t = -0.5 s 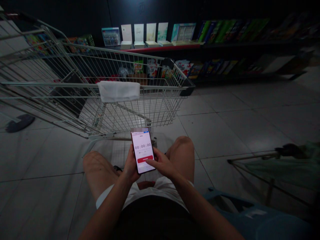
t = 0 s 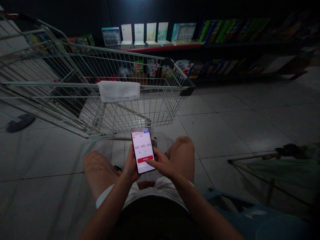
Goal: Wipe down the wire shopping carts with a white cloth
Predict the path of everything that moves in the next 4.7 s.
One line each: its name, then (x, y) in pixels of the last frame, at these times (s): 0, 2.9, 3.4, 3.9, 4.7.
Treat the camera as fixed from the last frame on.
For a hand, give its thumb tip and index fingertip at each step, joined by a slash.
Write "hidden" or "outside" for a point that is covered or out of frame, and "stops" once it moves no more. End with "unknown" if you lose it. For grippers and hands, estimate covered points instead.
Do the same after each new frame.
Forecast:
white cloth: (119, 91) (119, 91) (119, 91) (102, 89) (142, 91)
left hand: (134, 145)/(149, 143) (177, 155)/(180, 154) (88, 108)/(93, 105) (83, 84)/(80, 92) (95, 89)/(84, 98)

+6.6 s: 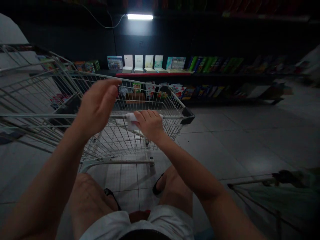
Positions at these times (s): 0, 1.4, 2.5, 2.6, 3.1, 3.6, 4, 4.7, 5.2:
white cloth: (135, 120) (141, 135) (143, 134) (147, 121) (150, 124) (153, 142) (153, 131) (158, 133) (153, 130)
wire shopping cart: (102, 115) (102, 116) (102, 115) (102, 115) (105, 114) (103, 113) (104, 113) (103, 111) (95, 113)
right hand: (133, 122)/(136, 113) (135, 141)/(128, 140) (143, 139)/(138, 139) (146, 134)/(140, 132) (151, 133)/(145, 130) (151, 146)/(148, 145) (156, 136)/(150, 132) (158, 135)/(152, 132) (150, 133)/(145, 130)

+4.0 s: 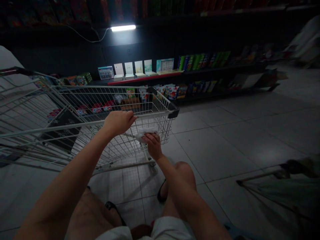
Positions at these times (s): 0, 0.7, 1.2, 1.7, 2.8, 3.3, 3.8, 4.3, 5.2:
white cloth: (145, 135) (149, 136) (144, 134) (143, 130) (147, 123) (142, 150) (140, 156) (140, 162) (140, 129)
wire shopping cart: (93, 123) (92, 122) (81, 126) (77, 127) (73, 127) (65, 130) (58, 135) (64, 134) (61, 136)
left hand: (136, 116)/(129, 119) (130, 119)/(121, 123) (119, 123)/(110, 127) (137, 117)/(129, 122) (136, 123)/(128, 126) (129, 127)/(120, 131) (122, 132)/(113, 136) (144, 130)/(136, 131) (136, 138)/(132, 138)
right hand: (148, 140)/(142, 137) (149, 139)/(142, 136) (140, 137)/(135, 135) (142, 138)/(135, 133) (149, 138)/(142, 129) (145, 153)/(137, 149) (142, 159)/(135, 159) (145, 165)/(137, 161) (147, 130)/(138, 125)

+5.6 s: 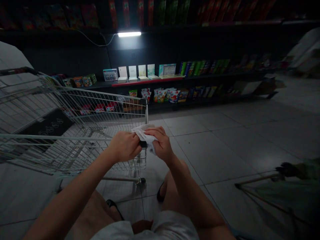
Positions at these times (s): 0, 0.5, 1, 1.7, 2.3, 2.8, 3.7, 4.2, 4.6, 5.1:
white cloth: (145, 134) (141, 140) (141, 117) (125, 148) (120, 160) (119, 155) (142, 133) (129, 169) (128, 164) (129, 148)
wire shopping cart: (78, 131) (78, 129) (86, 124) (97, 117) (101, 116) (103, 115) stops
left hand: (139, 144)/(136, 143) (133, 149)/(131, 148) (120, 149)/(114, 153) (121, 133)/(115, 137) (116, 133)/(110, 139) (116, 134)/(109, 140) (117, 135)/(110, 142) (130, 126)/(125, 128) (126, 128)/(122, 131) (120, 133)/(115, 138)
right hand: (152, 137)/(143, 134) (147, 142)/(136, 139) (145, 123)/(139, 116) (128, 152)/(122, 148) (120, 161)/(116, 162) (123, 152)/(118, 153) (142, 139)/(138, 131) (133, 165)/(127, 164) (134, 163)/(127, 161) (135, 151)/(128, 147)

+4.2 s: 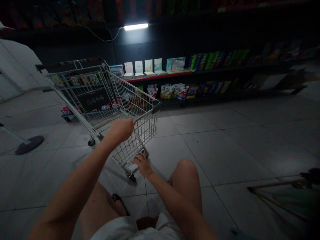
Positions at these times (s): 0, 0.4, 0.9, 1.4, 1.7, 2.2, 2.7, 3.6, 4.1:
white cloth: (134, 165) (133, 160) (135, 145) (137, 135) (139, 153) (142, 160) (146, 124) (147, 123) (144, 129)
left hand: (135, 122)/(130, 124) (131, 124)/(127, 127) (125, 130)/(120, 134) (122, 130)/(115, 135) (121, 129)/(115, 135) (139, 121)/(131, 125) (136, 123)/(130, 127) (131, 130)/(123, 133) (124, 135)/(116, 140)
right hand: (138, 161)/(132, 160) (139, 159)/(132, 157) (140, 147)/(133, 143) (139, 140)/(132, 133) (145, 155)/(137, 151) (148, 159)/(142, 156) (148, 133)/(146, 123) (153, 131)/(147, 120) (154, 132)/(142, 128)

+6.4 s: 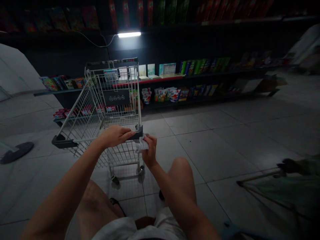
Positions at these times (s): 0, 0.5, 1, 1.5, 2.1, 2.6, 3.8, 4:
white cloth: (142, 144) (145, 147) (129, 115) (128, 121) (123, 158) (109, 160) (115, 142) (127, 119)
wire shopping cart: (109, 117) (104, 118) (104, 118) (104, 119) (106, 118) (111, 118) (121, 116) (122, 116)
left hand: (134, 133)/(126, 141) (126, 138)/(118, 144) (133, 143)/(123, 144) (131, 143)/(121, 147) (106, 144)/(100, 150) (108, 131)/(103, 136) (106, 134)/(100, 138) (105, 135)/(99, 138)
right hand: (145, 148)/(142, 140) (147, 153)/(143, 145) (137, 119)/(128, 115) (136, 122)/(128, 120) (125, 160)/(121, 153) (110, 160)/(106, 161) (122, 142)/(114, 140) (128, 129)/(124, 119)

